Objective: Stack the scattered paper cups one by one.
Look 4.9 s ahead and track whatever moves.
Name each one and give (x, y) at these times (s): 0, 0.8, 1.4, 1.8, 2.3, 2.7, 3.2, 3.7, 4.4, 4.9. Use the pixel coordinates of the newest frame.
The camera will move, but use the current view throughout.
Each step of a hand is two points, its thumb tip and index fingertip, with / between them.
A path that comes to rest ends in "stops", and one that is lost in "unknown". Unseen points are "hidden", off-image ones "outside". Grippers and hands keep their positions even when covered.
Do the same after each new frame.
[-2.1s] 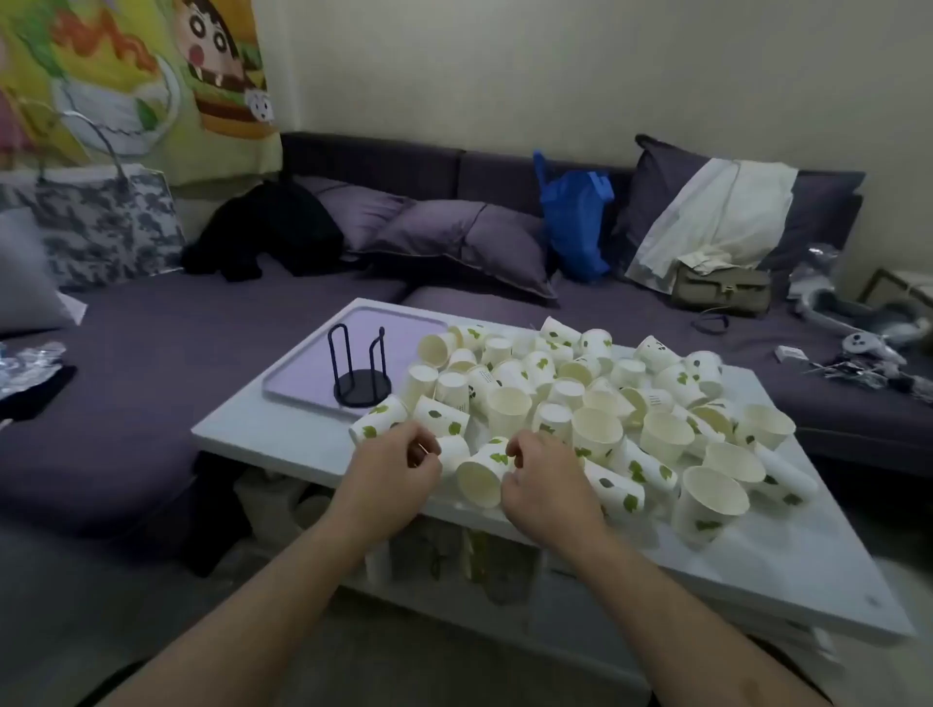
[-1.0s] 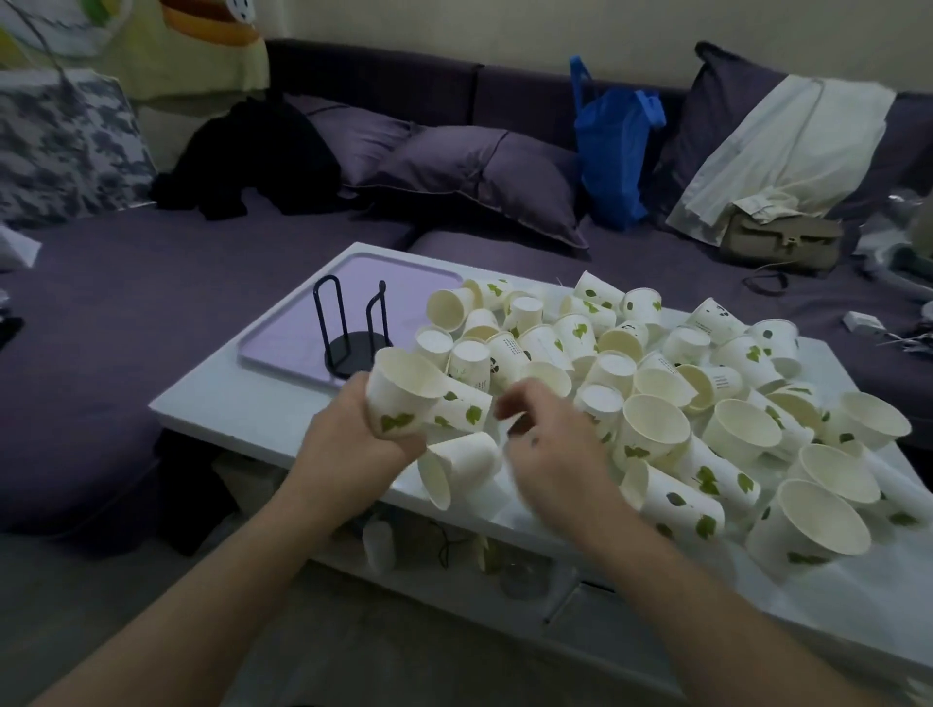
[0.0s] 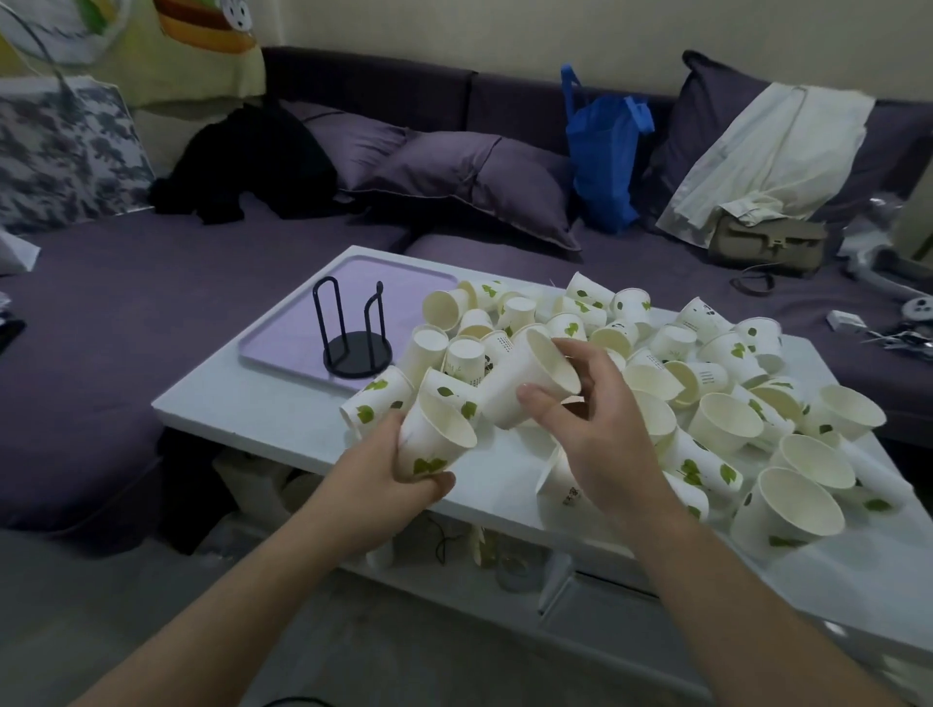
leaf-print paper cup (stack base): (434, 437) (468, 431) (470, 438) (487, 464) (516, 464) (541, 469) (533, 475) (543, 488) (542, 495) (535, 491)
leaf-print paper cup: (525, 379) (477, 418) hidden hidden hidden hidden hidden hidden hidden hidden
leaf-print paper cup: (563, 480) (563, 480) (562, 445) (553, 421) (549, 451) hidden hidden hidden hidden hidden
leaf-print paper cup: (685, 497) (685, 497) (685, 497) (685, 497) (685, 497) (638, 493) (633, 441) (562, 473) hidden hidden
leaf-print paper cup: (703, 468) (703, 468) (703, 468) (703, 468) (703, 468) (703, 468) (703, 468) (703, 468) (665, 479) (645, 467)
left hand: (453, 473)/(427, 420) (497, 463)/(468, 411) (496, 471)/(468, 416) (515, 499)/(491, 443) (550, 502)/(527, 439) (572, 505)/(542, 446) (560, 515)/(540, 440) (591, 519)/(565, 448) (588, 510)/(548, 454) (581, 482)/(547, 447)
right hand: (520, 390)/(549, 344) (568, 418)/(558, 380) (543, 468)/(550, 397) (533, 429)/(547, 382) (554, 443)/(538, 418) (621, 519)/(629, 461) (622, 436)/(646, 388) (562, 476)/(547, 434) (672, 499)/(691, 453) (630, 484)/(650, 446)

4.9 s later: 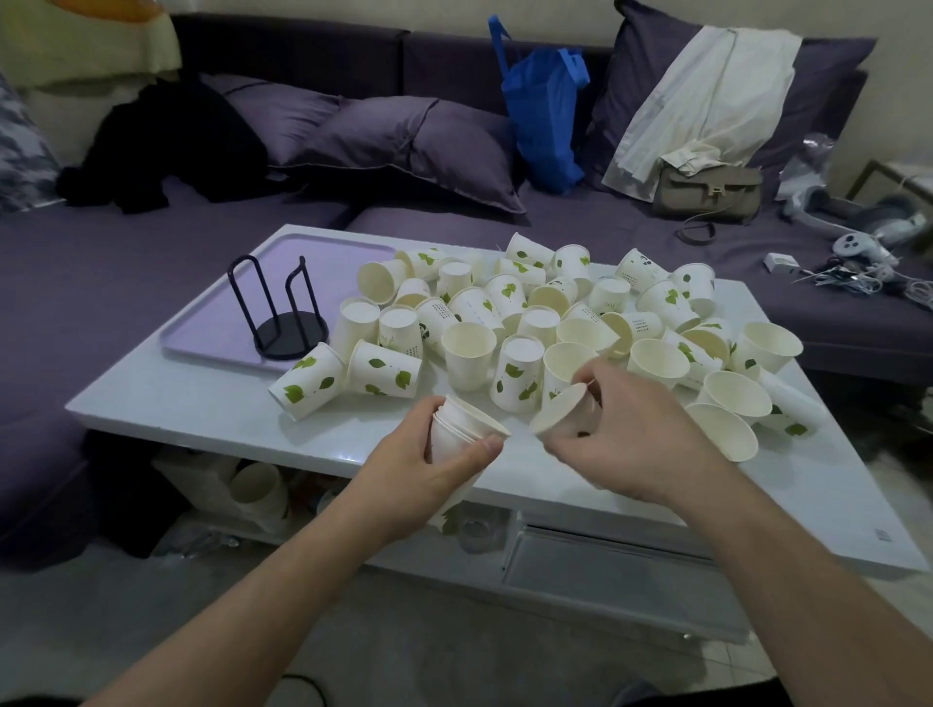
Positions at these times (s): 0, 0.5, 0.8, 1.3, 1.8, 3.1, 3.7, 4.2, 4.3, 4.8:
leaf-print paper cup (stack base): (458, 449) (466, 453) (469, 453) (469, 460) (489, 466) (474, 454) (462, 458) (444, 451) (436, 445) (394, 435)
leaf-print paper cup: (567, 414) (493, 411) (487, 423) hidden hidden hidden hidden hidden hidden hidden
leaf-print paper cup: (723, 436) (723, 436) (723, 436) (723, 436) (743, 453) (497, 422) hidden hidden hidden hidden
leaf-print paper cup: (567, 369) (567, 369) (567, 369) (567, 369) (567, 369) (570, 378) (507, 378) (463, 409) (458, 402) hidden
left hand: (498, 434)/(471, 405) (517, 446)/(490, 415) (519, 442)/(485, 404) (513, 437)/(485, 404) (533, 445)/(503, 411) (528, 440)/(498, 402) (517, 440)/(484, 404) (502, 437)/(467, 400) (491, 428)/(457, 397) (445, 399)/(416, 370)
right hand: (552, 432)/(572, 394) (491, 414)/(492, 397) (521, 408)/(521, 408) (701, 406)/(717, 407) (772, 437)/(817, 431) (577, 382)/(570, 358) (555, 368)/(559, 390) (495, 417)/(488, 433) (501, 399)/(491, 413) (513, 391)/(511, 336)

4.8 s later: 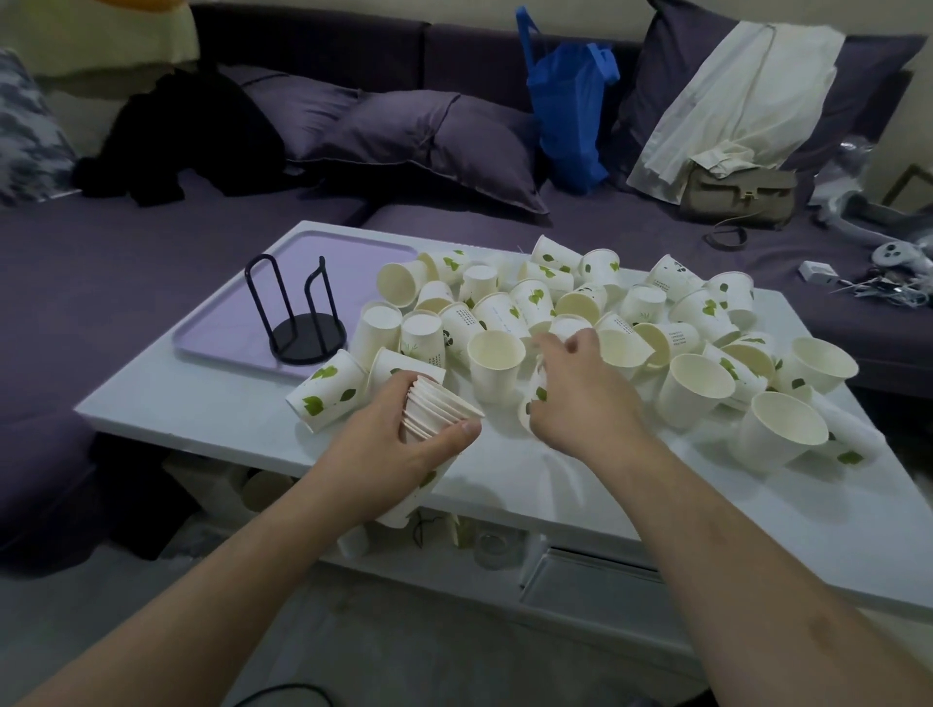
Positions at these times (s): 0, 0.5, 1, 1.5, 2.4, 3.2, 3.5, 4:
leaf-print paper cup (stack base): (421, 456) (418, 461) (431, 474) (424, 473) (261, 474) (249, 473) (276, 457) (282, 455)
leaf-print paper cup: (539, 391) (557, 372) (505, 392) (458, 404) hidden hidden hidden hidden
leaf-print paper cup: (327, 389) (327, 389) (327, 389) (327, 389) (313, 378) (284, 376) (311, 384) hidden
left hand: (478, 420)/(445, 385) (477, 430)/(441, 390) (494, 462)/(467, 410) (488, 444)/(458, 396) (324, 427)/(303, 408) (313, 430)/(287, 398) (339, 414)/(309, 383) (340, 412)/(310, 384)
right hand: (545, 407)/(543, 348) (544, 369)/(548, 356) (489, 418)/(493, 338) (470, 394)/(471, 354) (351, 401)/(321, 372) (325, 403)/(310, 397) (333, 386)/(322, 360) (393, 412)/(398, 354)

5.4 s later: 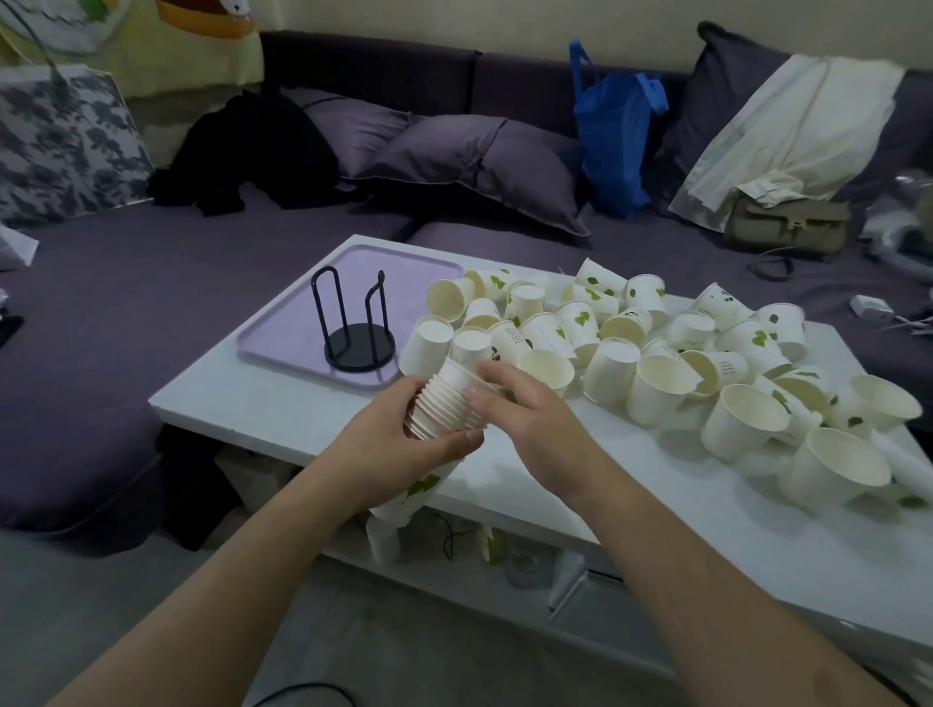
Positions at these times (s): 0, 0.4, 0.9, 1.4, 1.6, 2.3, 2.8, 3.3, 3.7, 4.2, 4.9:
leaf-print paper cup (stack base): (420, 469) (455, 460) (452, 464) (457, 469) (450, 465) (400, 439) (402, 445) (420, 457) (418, 453) (376, 433) (391, 433)
leaf-print paper cup: (461, 389) (490, 396) hidden hidden hidden hidden hidden hidden hidden hidden hidden
leaf-print paper cup: (545, 373) (545, 373) (554, 360) (494, 408) (482, 405) hidden hidden hidden hidden hidden hidden
leaf-print paper cup: (471, 348) (471, 348) (471, 348) (471, 348) (471, 348) (468, 359) (517, 357) (512, 352) (459, 370) (401, 363) hidden
leaf-print paper cup: (427, 348) (427, 348) (427, 348) (427, 348) (427, 348) (427, 348) (427, 348) (427, 348) (427, 348) (427, 348) (510, 348)
left hand: (480, 432)/(455, 393) (513, 430)/(486, 392) (509, 434)/(479, 395) (519, 442)/(486, 400) (512, 438)/(480, 403) (447, 403)/(414, 382) (450, 412)/(417, 388) (475, 433)/(446, 393) (474, 423)/(442, 384) (417, 398)/(384, 383) (441, 410)/(408, 377)
right hand: (466, 386)/(476, 356) (537, 383)/(524, 376) (566, 398)/(549, 374) (521, 412)/(531, 414) (503, 412)/(507, 421) (456, 382)/(461, 329) (509, 376)/(534, 342) (500, 383)/(504, 349) (472, 371)/(478, 337) (448, 370)/(444, 315) (492, 337)/(508, 339)

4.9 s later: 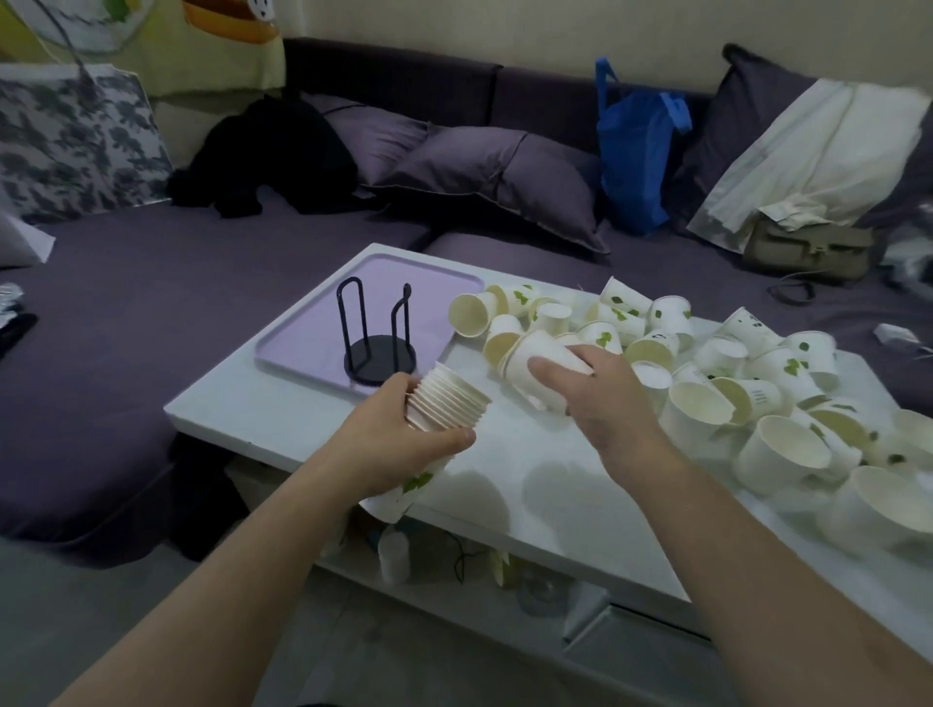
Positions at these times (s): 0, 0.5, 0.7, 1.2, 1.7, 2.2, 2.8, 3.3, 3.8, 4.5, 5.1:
leaf-print paper cup (stack base): (420, 456) (484, 471) (486, 471) (469, 463) (449, 456) (443, 459) (448, 454) (470, 468) (475, 448) (469, 441) (474, 455)
leaf-print paper cup: (544, 370) (571, 406) (587, 370) (511, 394) hidden hidden hidden hidden hidden hidden hidden
leaf-print paper cup: (572, 373) (572, 373) (572, 373) (572, 373) (526, 372) (506, 377) (564, 393) (549, 376) (529, 376) hidden hidden
leaf-print paper cup: (582, 358) (582, 358) (582, 358) (582, 358) (582, 358) (582, 358) (582, 358) (582, 358) (558, 363) (527, 378) (556, 345)
left hand: (474, 434)/(438, 396) (533, 489)/(507, 425) (533, 484)/(505, 428) (520, 450)/(488, 403) (501, 432)/(467, 396) (492, 433)/(460, 405) (496, 430)/(462, 400) (523, 454)/(492, 415) (519, 423)/(485, 394) (513, 420)/(482, 392) (521, 442)/(489, 402)
right hand: (529, 360)/(541, 361) (556, 434)/(556, 353) (580, 381)/(613, 333) (549, 381)/(527, 365) (520, 399)/(542, 344) (501, 407)/(515, 384) (541, 411)/(560, 366) (519, 377)/(520, 359) (546, 373)/(553, 340) (517, 418)/(534, 344) (557, 364)/(565, 304)

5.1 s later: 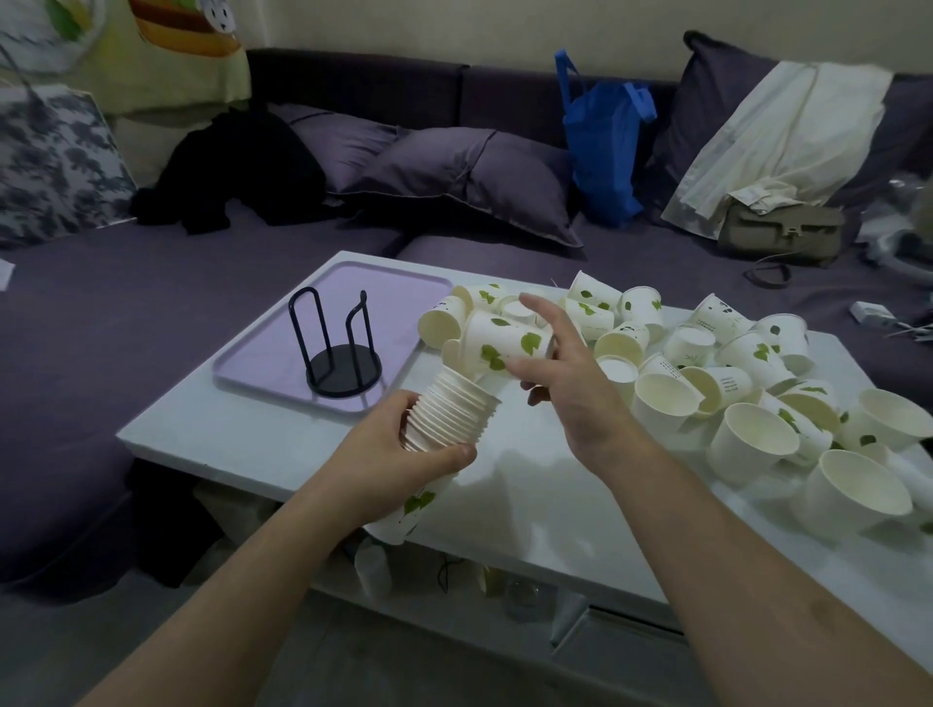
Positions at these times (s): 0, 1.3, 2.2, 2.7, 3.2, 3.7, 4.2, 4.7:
leaf-print paper cup (stack base): (427, 465) (426, 450) (411, 436) (431, 449) (439, 445) (438, 447) (439, 446) (446, 451)
leaf-print paper cup: (504, 346) (460, 368) hidden hidden hidden hidden hidden hidden
leaf-print paper cup: (455, 351) (455, 351) (503, 350) (470, 374) hidden hidden hidden hidden
leaf-print paper cup: (615, 378) (615, 378) (615, 378) (615, 378) (599, 376) (587, 401) (547, 424) (577, 359)
left hand: (474, 448)/(443, 408) (470, 435)/(438, 399) (450, 424)/(420, 394) (477, 450)/(444, 402) (486, 446)/(454, 398) (484, 447)/(456, 400) (485, 449)/(455, 402) (490, 455)/(460, 404)
right hand: (509, 365)/(514, 302) (497, 352)/(469, 358) (507, 377)/(513, 323) (470, 367)/(456, 367) (600, 393)/(604, 343) (596, 405)/(591, 367) (528, 416)/(541, 373) (562, 378)/(561, 353)

